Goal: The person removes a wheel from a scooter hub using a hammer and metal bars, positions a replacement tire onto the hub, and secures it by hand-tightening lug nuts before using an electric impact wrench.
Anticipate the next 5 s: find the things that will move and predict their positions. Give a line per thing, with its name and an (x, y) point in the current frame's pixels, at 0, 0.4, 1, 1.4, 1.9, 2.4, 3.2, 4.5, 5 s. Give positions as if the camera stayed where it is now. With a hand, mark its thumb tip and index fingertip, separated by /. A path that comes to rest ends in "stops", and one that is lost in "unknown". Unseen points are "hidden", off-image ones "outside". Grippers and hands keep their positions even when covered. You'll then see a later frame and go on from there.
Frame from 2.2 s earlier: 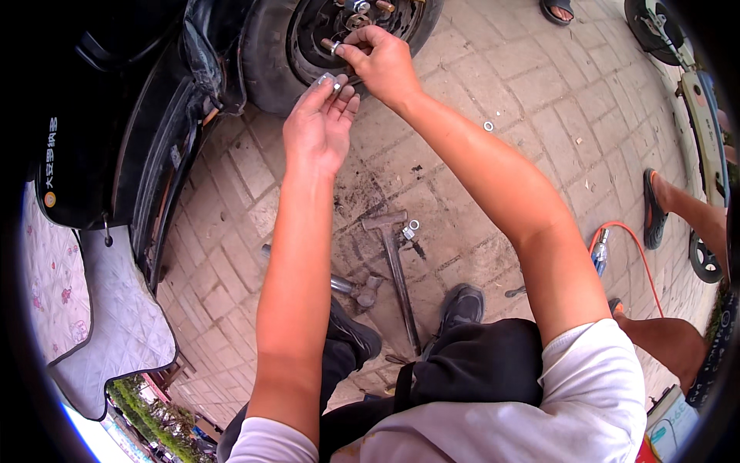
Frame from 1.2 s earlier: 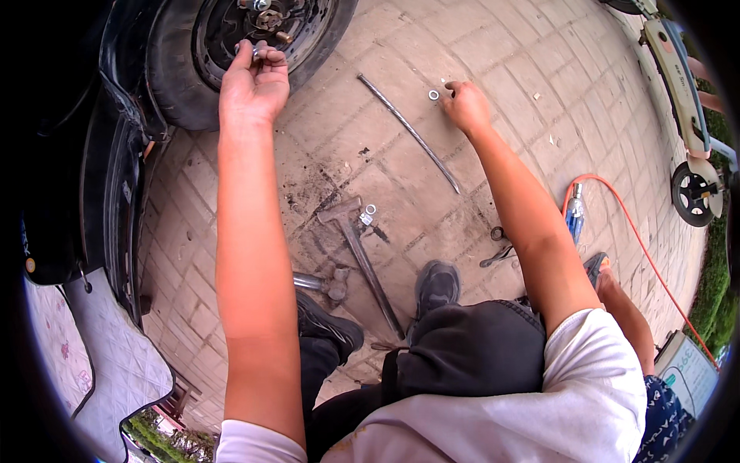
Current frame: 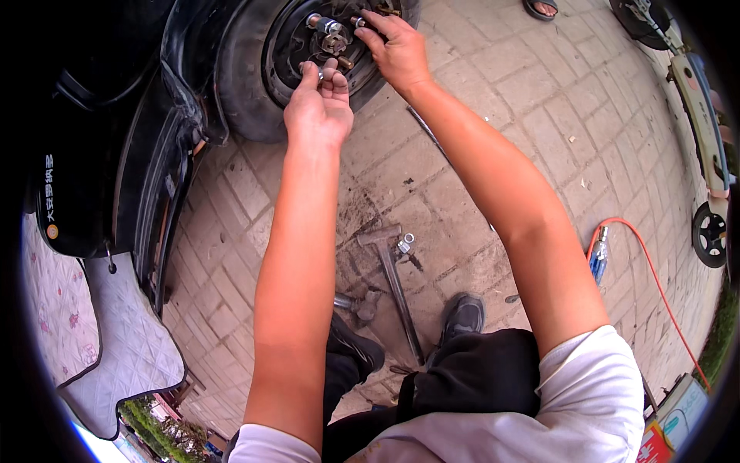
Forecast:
chrome lug nut: (404, 247) (404, 247) (399, 158) (392, 77) (373, 25) stops
chrome lug nut: hidden hidden hidden hidden hidden hidden hidden (297, 153) (333, 172)
left hand: (304, 69)/(317, 66) (319, 58)/(324, 59) (301, 69)/(312, 61) (306, 70)/(314, 68) (313, 68)/(317, 65) (313, 70)/(321, 67) (319, 66)/(324, 67) (301, 155)/(296, 146) (341, 175)/(337, 172)
right hand: (360, 31)/(366, 16) (372, 54)/(384, 51) (412, 249)/(406, 244) (383, 92)/(399, 83) (371, 37)/(387, 24) (372, 17)/(386, 38) (358, 55)/(373, 47) (313, 70)/(333, 86) (314, 74)/(334, 75)

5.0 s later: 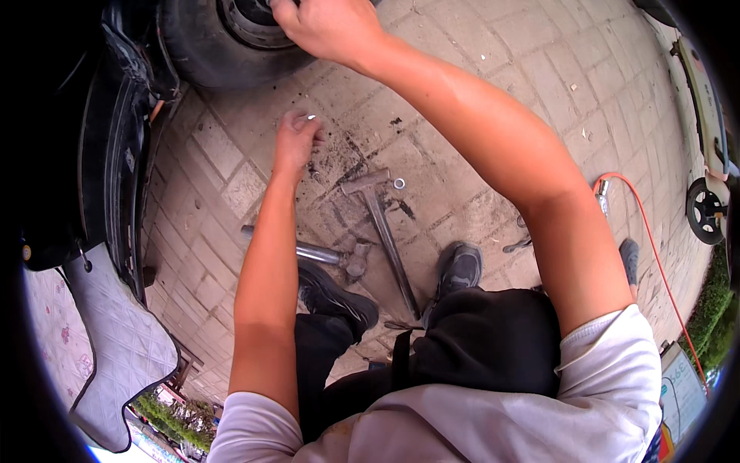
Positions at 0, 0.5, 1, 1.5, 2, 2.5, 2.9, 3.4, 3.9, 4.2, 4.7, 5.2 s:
blue cordless impact wrench: (601, 199) (601, 199) (601, 199) (601, 199) (601, 199) (601, 199) (601, 199) (601, 199) (601, 199) (601, 199) (581, 220) (577, 256)
chrome lug nut: (309, 118) (323, 98) (344, 72) (334, 53) (332, 14) outside outside outside outside outside outside outside
small metal washer: (399, 183) (389, 129) (374, 57) outside outside hidden hidden hidden hidden hidden hidden hidden
left hand: (319, 120)/(314, 118) (395, 185)/(394, 180) (369, 54)/(371, 63) (338, 32)/(345, 23) (329, 3)/outside outside (318, 3)/outside outside outside outside outside outside
right hand: (281, 7)/(305, 8) (383, 109)/(403, 116) (373, 56)/(371, 63) outside outside (337, 8)/outside (328, 1)/(346, 0) outside/(336, 8) (551, 49)/(538, 64) (594, 250)/(587, 256) (573, 202)/(574, 205) (573, 233)/(564, 233)

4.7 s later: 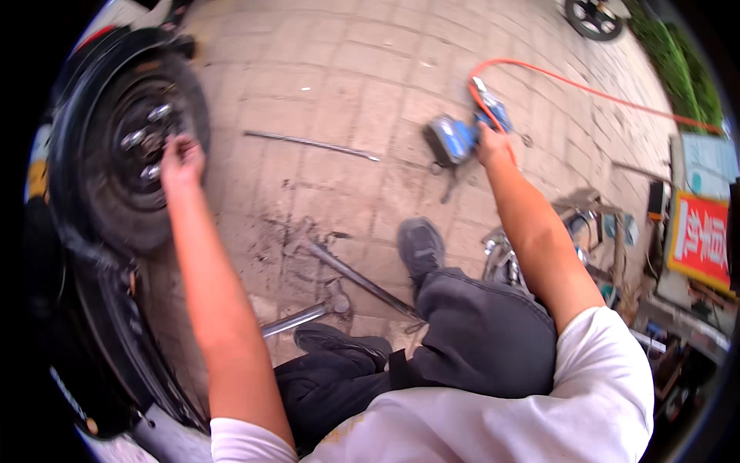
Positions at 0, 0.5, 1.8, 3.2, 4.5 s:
blue cordless impact wrench: (472, 127) (473, 157) (292, 172) (232, 169) (226, 172)
scooter wheel with black tire: (145, 145) (145, 145) (145, 145) (145, 145) (130, 167)
chrome lug nut: (173, 141) (167, 152) (167, 152) (151, 159) (151, 159)
left hand: (152, 151)/(153, 153) (162, 150)/(166, 147) (167, 145)/(172, 140) (173, 184)/(179, 177) (157, 227)/(131, 244)
right hand: (458, 121)/(463, 122) (469, 143)/(463, 149) (296, 190)/(293, 164) (227, 179)/(220, 174) (220, 179)/(214, 173)

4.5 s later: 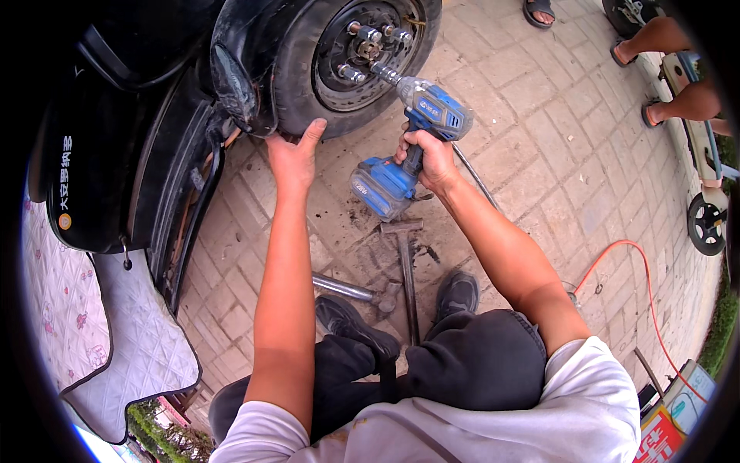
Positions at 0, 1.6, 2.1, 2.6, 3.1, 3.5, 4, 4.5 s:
blue cordless impact wrench: (419, 137) (403, 138) (409, 133) (435, 144) (419, 140) (414, 143) (411, 132) (423, 123)
left hand: (324, 120)/(278, 107) (318, 119)/(276, 98) (310, 114)/(277, 99) (320, 127)/(285, 109) (308, 118)/(273, 99) (318, 125)/(278, 109) (322, 126)/(281, 109) (325, 128)/(283, 109)
right hand: (408, 136)/(403, 125) (388, 147)/(387, 137) (395, 138)/(397, 135) (418, 158)/(420, 140) (404, 155)/(406, 136) (398, 148)/(400, 142) (400, 133)/(397, 124) (411, 129)/(416, 120)

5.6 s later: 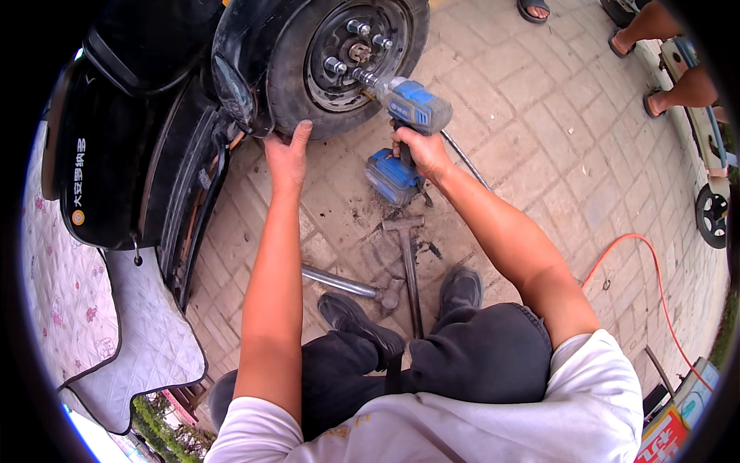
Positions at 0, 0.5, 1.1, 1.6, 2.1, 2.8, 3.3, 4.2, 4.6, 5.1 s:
blue cordless impact wrench: (407, 131) (408, 129) (409, 126) (412, 125) (412, 135) (396, 134) (400, 131) (394, 124) (388, 130) (391, 130)
left hand: (309, 120)/(275, 104) (316, 125)/(281, 108) (315, 121)/(285, 104) (324, 128)/(286, 111) (314, 119)/(282, 108) (327, 126)/(291, 109) (334, 129)/(306, 115) (306, 116)/(282, 103) (316, 120)/(284, 104) (321, 126)/(284, 109)
right hand: (393, 135)/(392, 128) (393, 131)/(392, 124) (394, 127)/(396, 124) (397, 128)/(399, 125) (398, 145)/(400, 139) (381, 141)/(383, 138) (385, 142)/(383, 133) (379, 138)/(382, 130) (377, 140)/(379, 124) (378, 142)/(376, 132)

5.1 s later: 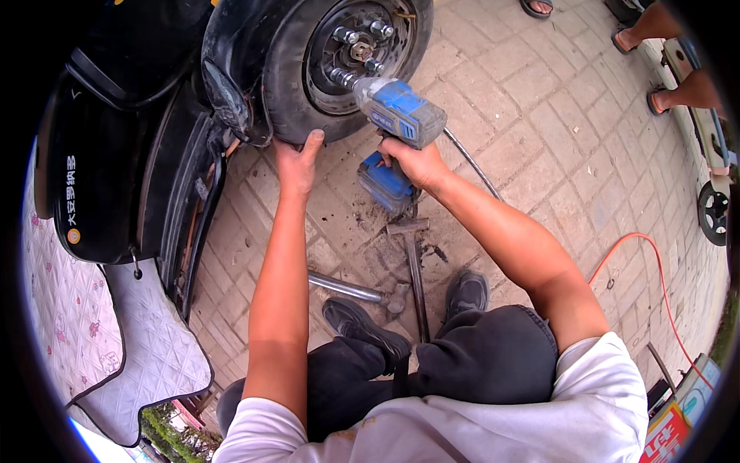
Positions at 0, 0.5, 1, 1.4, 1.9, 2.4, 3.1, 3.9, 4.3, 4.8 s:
blue cordless impact wrench: (397, 134) (398, 133) (417, 131) (388, 125) (393, 125) (397, 124) (401, 110) (396, 114) (430, 116) (402, 103)
left hand: (323, 131)/(284, 113) (331, 133)/(295, 115) (320, 133)/(280, 124) (309, 123)/(280, 106) (313, 128)/(283, 113) (322, 129)/(284, 113) (311, 123)/(269, 113) unknown
right hand: (383, 147)/(380, 136) (383, 145)/(386, 135) (403, 148)/(405, 125) (370, 136)/(369, 129) (378, 138)/(379, 130) (383, 138)/(388, 113) (383, 122)/(386, 116) (377, 128)/(379, 115) (414, 128)/(416, 117) (384, 111)/(379, 100)

